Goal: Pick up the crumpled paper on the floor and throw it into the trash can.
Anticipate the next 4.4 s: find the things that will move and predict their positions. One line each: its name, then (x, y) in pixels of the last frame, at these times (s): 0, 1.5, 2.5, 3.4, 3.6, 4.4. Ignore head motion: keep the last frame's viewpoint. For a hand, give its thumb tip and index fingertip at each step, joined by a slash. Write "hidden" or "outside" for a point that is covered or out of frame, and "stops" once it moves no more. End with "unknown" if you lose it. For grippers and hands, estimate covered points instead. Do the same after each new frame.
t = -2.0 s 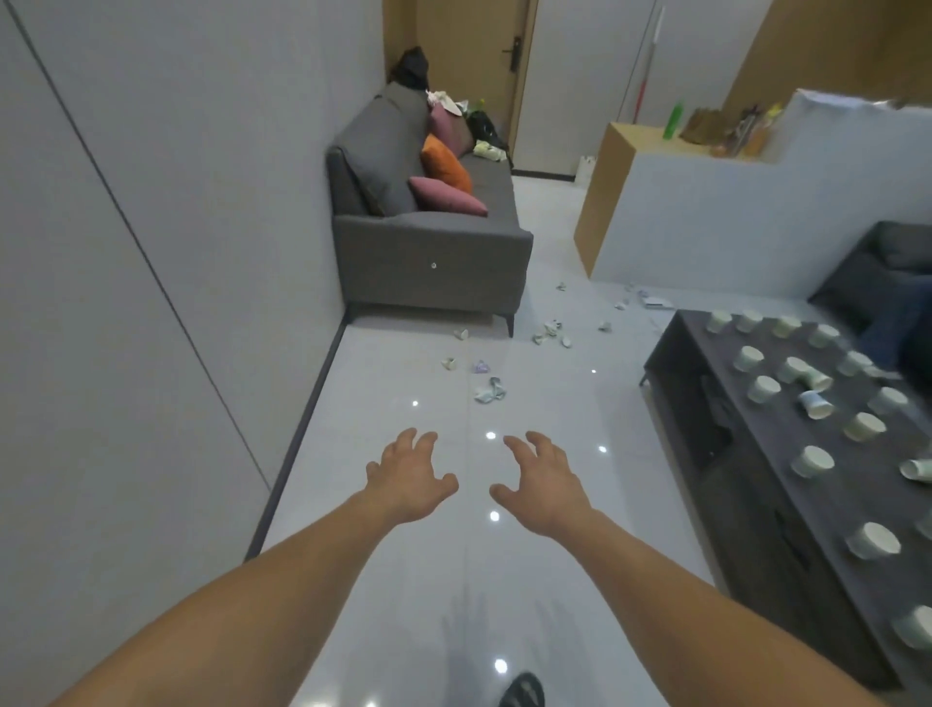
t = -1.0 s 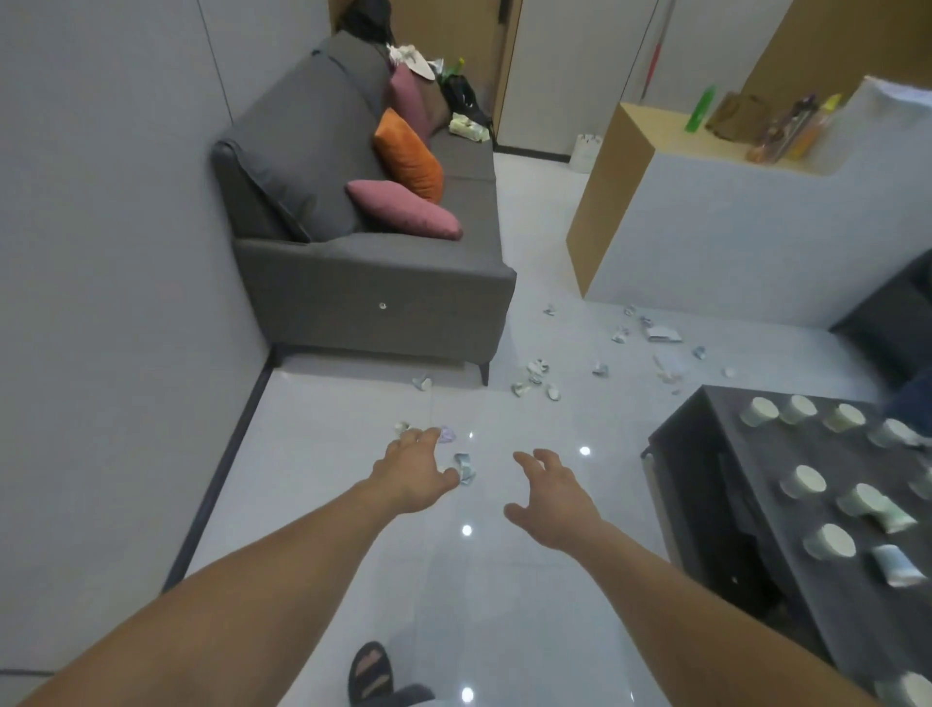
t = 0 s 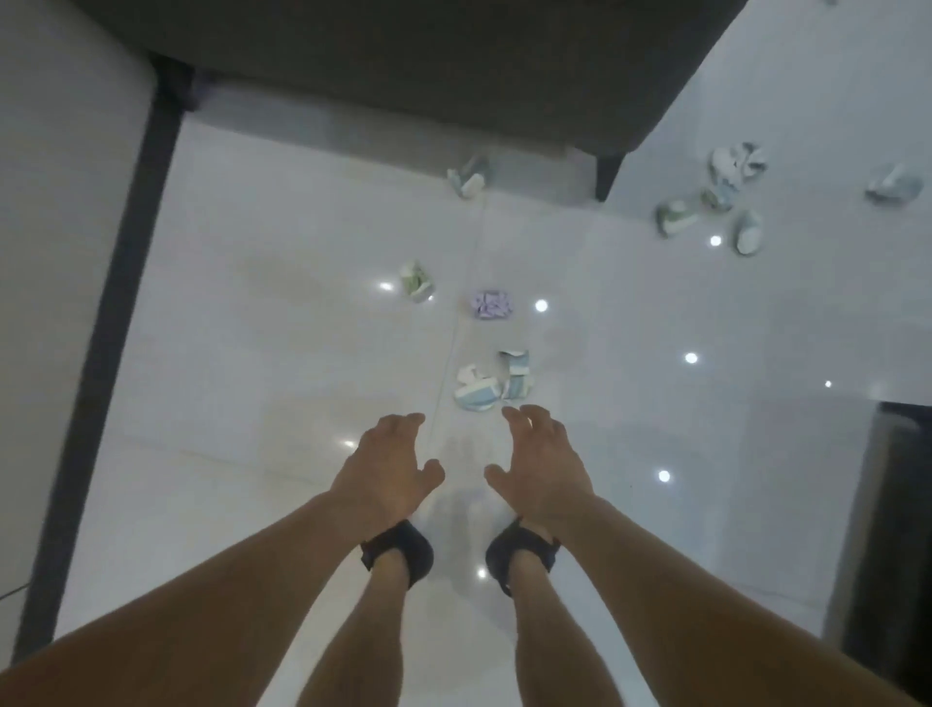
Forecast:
flattened blue and white paper cup: (478, 394) (420, 429) (166, 409) hidden hidden hidden
crumpled white paper: (467, 375) (461, 373) (283, 367) hidden hidden hidden
left hand: (440, 453)/(418, 404) (413, 422)/(415, 424) (48, 450)/(72, 391) unknown
right hand: (486, 459)/(507, 402) (459, 395)/(457, 360) (256, 387)/(243, 341) unknown

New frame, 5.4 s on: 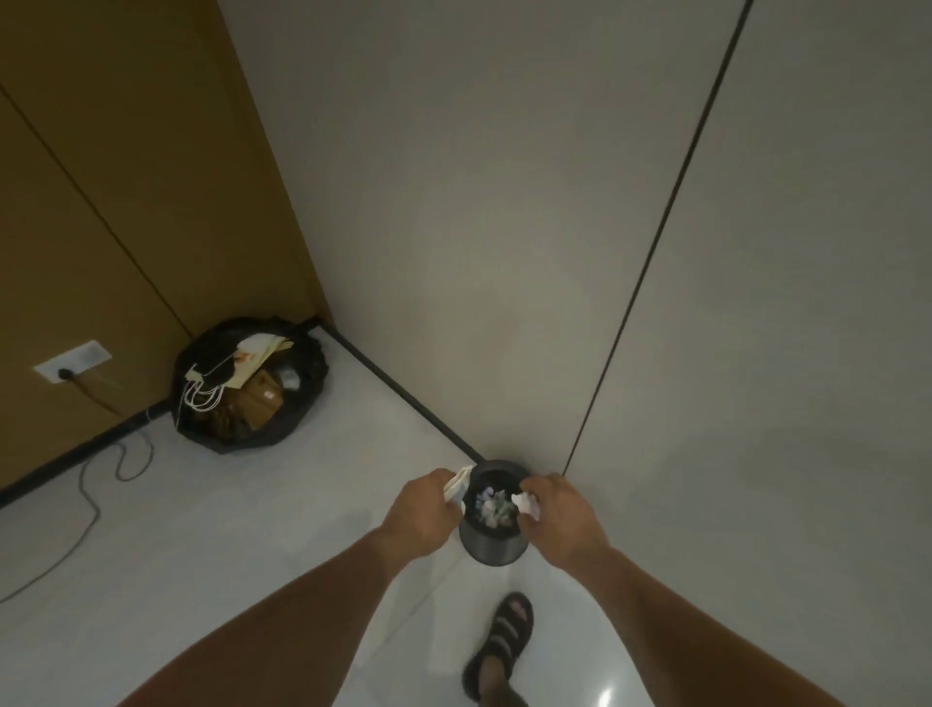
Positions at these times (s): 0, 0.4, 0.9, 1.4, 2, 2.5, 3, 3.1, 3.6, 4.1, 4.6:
flattened blue and white paper cup: (457, 485) (472, 436) (486, 480) hidden hidden hidden hidden hidden hidden hidden hidden
crumpled white paper: (524, 504) (518, 447) (505, 499) hidden hidden hidden hidden hidden hidden hidden hidden
left hand: (455, 501)/(455, 481) (471, 445)/(472, 439) (483, 486)/(485, 484) (469, 479)/(470, 460) (553, 477)/(569, 446) outside outside unknown
right hand: (521, 512)/(521, 484) (516, 449)/(517, 439) (502, 498)/(507, 493) (495, 501)/(508, 493) (553, 527)/(599, 522) outside unknown

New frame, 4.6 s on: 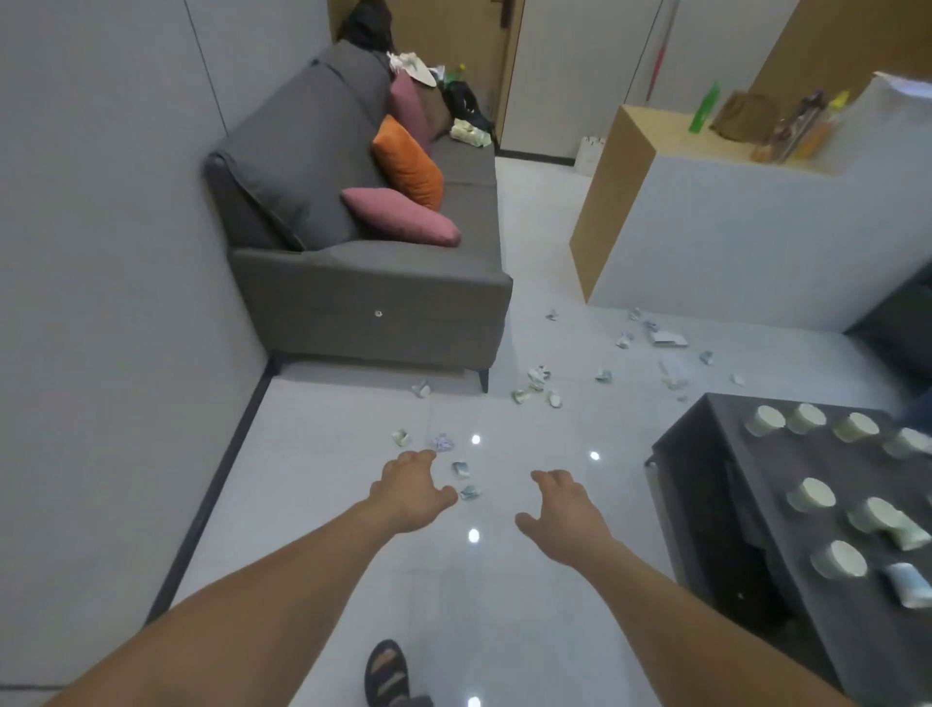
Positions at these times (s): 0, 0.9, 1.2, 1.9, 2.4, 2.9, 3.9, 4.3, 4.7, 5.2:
small crumpled blue and white cup: (470, 493) (470, 493) (470, 493) (456, 478) (425, 486) (427, 437) (377, 400) (372, 610) outside hidden
crushed blue and white paper cup: (460, 469) (460, 469) (460, 469) (460, 469) (457, 472) (458, 429) (410, 364) (378, 500) outside hidden
left hand: (450, 487)/(428, 448) (475, 419)/(459, 414) (463, 464)/(451, 458) (455, 464)/(451, 469) (427, 482)/(422, 482) (428, 431)/(423, 432) (385, 393)/(366, 399) (382, 603)/(351, 628) outside unknown
right hand: (520, 510)/(537, 469) (499, 430)/(502, 418) (479, 479)/(483, 463) (450, 480)/(451, 469) (459, 480)/(453, 465) (452, 437)/(453, 422) (419, 382)/(386, 364) (400, 524)/(336, 511) outside unknown

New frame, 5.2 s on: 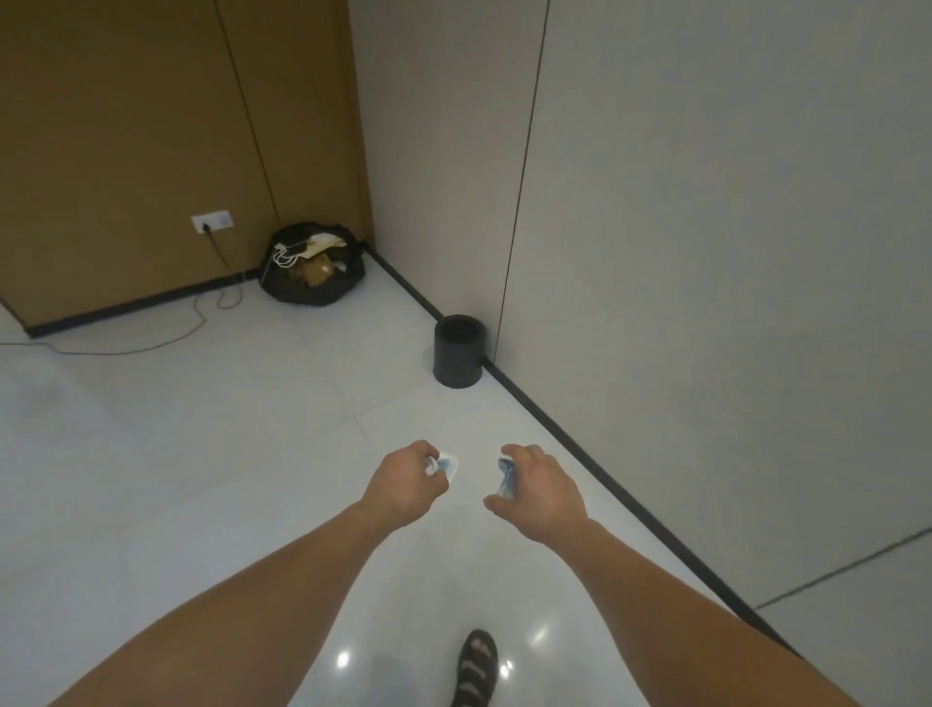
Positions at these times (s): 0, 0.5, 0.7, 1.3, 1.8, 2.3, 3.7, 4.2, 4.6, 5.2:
small crumpled blue and white cup: (443, 466) (377, 329) (364, 296) (387, 220) (428, 200) (446, 244) hidden hidden hidden hidden
crushed blue and white paper cup: (507, 477) (425, 333) (403, 299) (417, 230) (457, 210) (454, 257) hidden hidden hidden hidden
left hand: (441, 469)/(435, 455) (378, 334)/(372, 329) (365, 300)/(361, 297) (387, 224)/(385, 222) (428, 204)/(428, 204) (444, 245)/(449, 248) (465, 263)/(480, 262) (450, 235)/(475, 239) (437, 266)/(467, 272) (420, 367)/(457, 385)
right hand: (485, 494)/(502, 445) (411, 349)/(420, 321) (390, 313)/(401, 289) (407, 238)/(420, 225) (447, 214)/(462, 207) (443, 255)/(461, 260) (463, 277)/(486, 281) (441, 243)/(464, 250) (412, 280)/(428, 293) (374, 382)/(378, 413)

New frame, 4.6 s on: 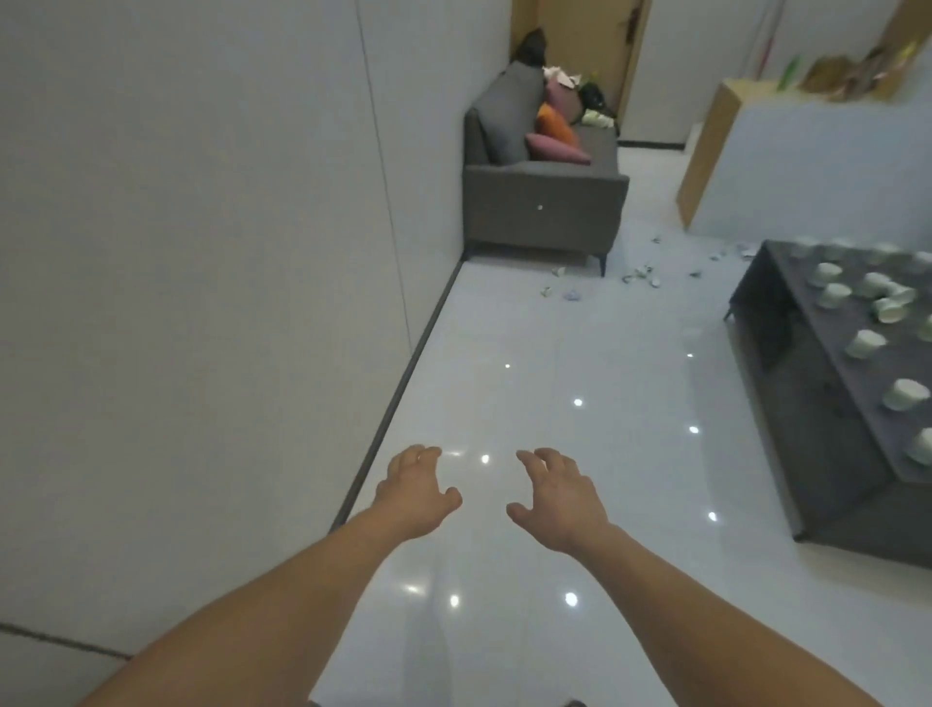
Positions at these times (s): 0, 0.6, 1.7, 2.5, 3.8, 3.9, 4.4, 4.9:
crumpled purple paper ball: (572, 296) (572, 296) (572, 296) (572, 296) (572, 296) (572, 296) (572, 299) (558, 273)
left hand: (454, 486)/(433, 444) (616, 364)/(597, 336) (681, 218)/(666, 208) (644, 171)/(631, 166) (565, 247)/(554, 253) (565, 264)/(554, 269) (572, 291)/(560, 295) (557, 268)/(551, 273)
right hand: (508, 499)/(522, 446) (666, 378)/(680, 347) (713, 226)/(721, 211) (666, 177)/(670, 168) (580, 256)/(569, 253) (579, 271)/(566, 269) (574, 299)/(566, 298) (562, 277)/(551, 274)

